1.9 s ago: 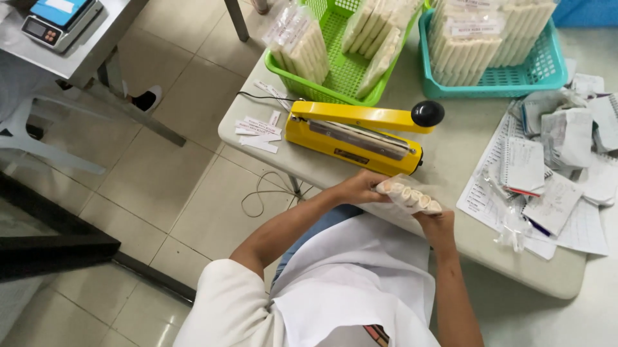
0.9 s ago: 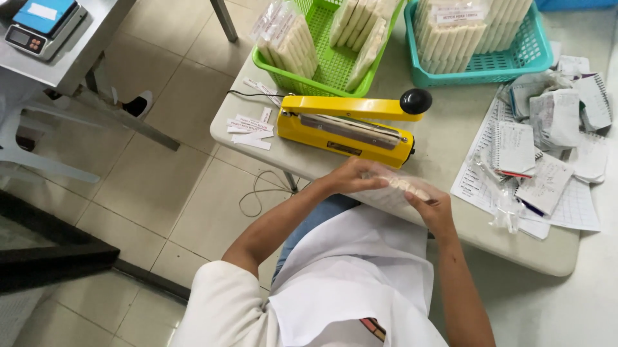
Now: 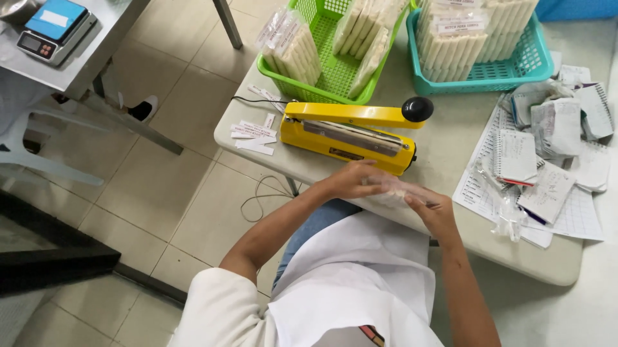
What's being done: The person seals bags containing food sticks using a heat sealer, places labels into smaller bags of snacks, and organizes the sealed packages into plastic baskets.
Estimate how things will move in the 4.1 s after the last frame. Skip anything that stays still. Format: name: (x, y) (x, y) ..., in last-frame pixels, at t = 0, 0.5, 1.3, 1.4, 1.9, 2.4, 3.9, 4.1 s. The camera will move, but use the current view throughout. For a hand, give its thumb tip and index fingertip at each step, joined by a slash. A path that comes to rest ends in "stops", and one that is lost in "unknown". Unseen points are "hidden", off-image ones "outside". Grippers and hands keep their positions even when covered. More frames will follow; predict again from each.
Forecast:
clear bag of food sticks: (394, 193) (388, 193) (371, 177) (362, 172) (351, 161) (351, 161) (352, 167) (369, 173)
left hand: (386, 188)/(396, 180) (378, 181)/(391, 181) (362, 167)/(364, 160) (352, 161)/(353, 156) (338, 148)/(339, 149) (339, 146)/(339, 146) (339, 163)/(344, 145) (350, 177)/(358, 158)
right hand: (403, 196)/(402, 185) (409, 192)/(400, 190) (403, 141)/(405, 145) (389, 132)/(394, 130) (407, 84)/(401, 94) (401, 118)/(403, 132) (414, 127)/(428, 123) (394, 174)/(393, 170)

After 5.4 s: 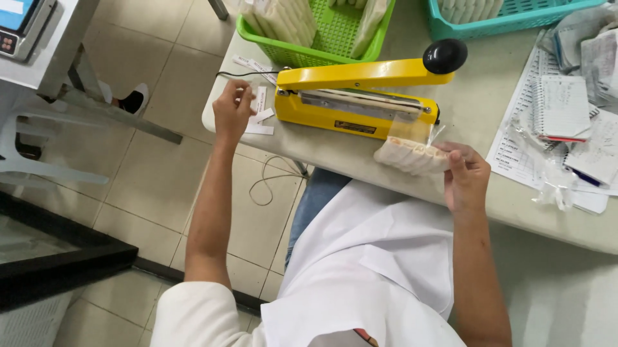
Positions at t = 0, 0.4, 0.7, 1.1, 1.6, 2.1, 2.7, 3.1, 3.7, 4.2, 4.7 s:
clear bag of food sticks: (413, 153) (413, 155) (416, 154) (417, 155) (419, 156) (420, 155) (425, 154) (423, 154) (424, 155) (410, 154) (358, 138)
white printed paper label: hidden (270, 73) (370, 89) (442, 126) (450, 144) (441, 144) (442, 142) (440, 141) (437, 142) (418, 123) (361, 94)
left hand: (248, 88)/(250, 88) (278, 87)/(262, 73) (352, 87)/(359, 87) (435, 113)/(422, 114) (440, 124)/(428, 129) (427, 146)/(435, 134) (425, 134)/(421, 129) (422, 135)/(413, 131) (414, 134)/(417, 122) (396, 150)/(398, 131) (348, 119)/(352, 118)
right hand: (450, 149)/(445, 150) (452, 148)/(449, 149) (446, 150)/(448, 145) (447, 152)/(445, 144) (449, 152)/(446, 139) (450, 149)/(446, 143) (468, 143)/(447, 143) (471, 141)/(449, 140) (475, 140)/(451, 141) (461, 112)/(451, 128) (419, 15)/(436, 22)

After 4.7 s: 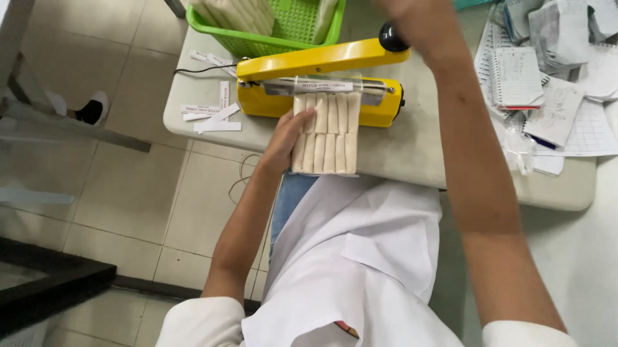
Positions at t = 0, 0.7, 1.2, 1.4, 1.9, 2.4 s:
clear bag of food sticks: (326, 130) (323, 133) (322, 136) (324, 136) (320, 135) (269, 44)
white printed paper label: (324, 86) (323, 91) (320, 92) (323, 93) (319, 93) outside
left hand: (314, 112)/(318, 111) (309, 111)/(314, 109) (313, 116)/(313, 110) (315, 116)/(312, 109) (310, 114)/(309, 111) (269, 37)/(263, 24)
right hand: (371, 2)/(388, 8) (384, 57)/(394, 70) (388, 54)/(392, 66) (391, 56)/(390, 71) (389, 50)/(389, 69) (415, 82)/(424, 72)

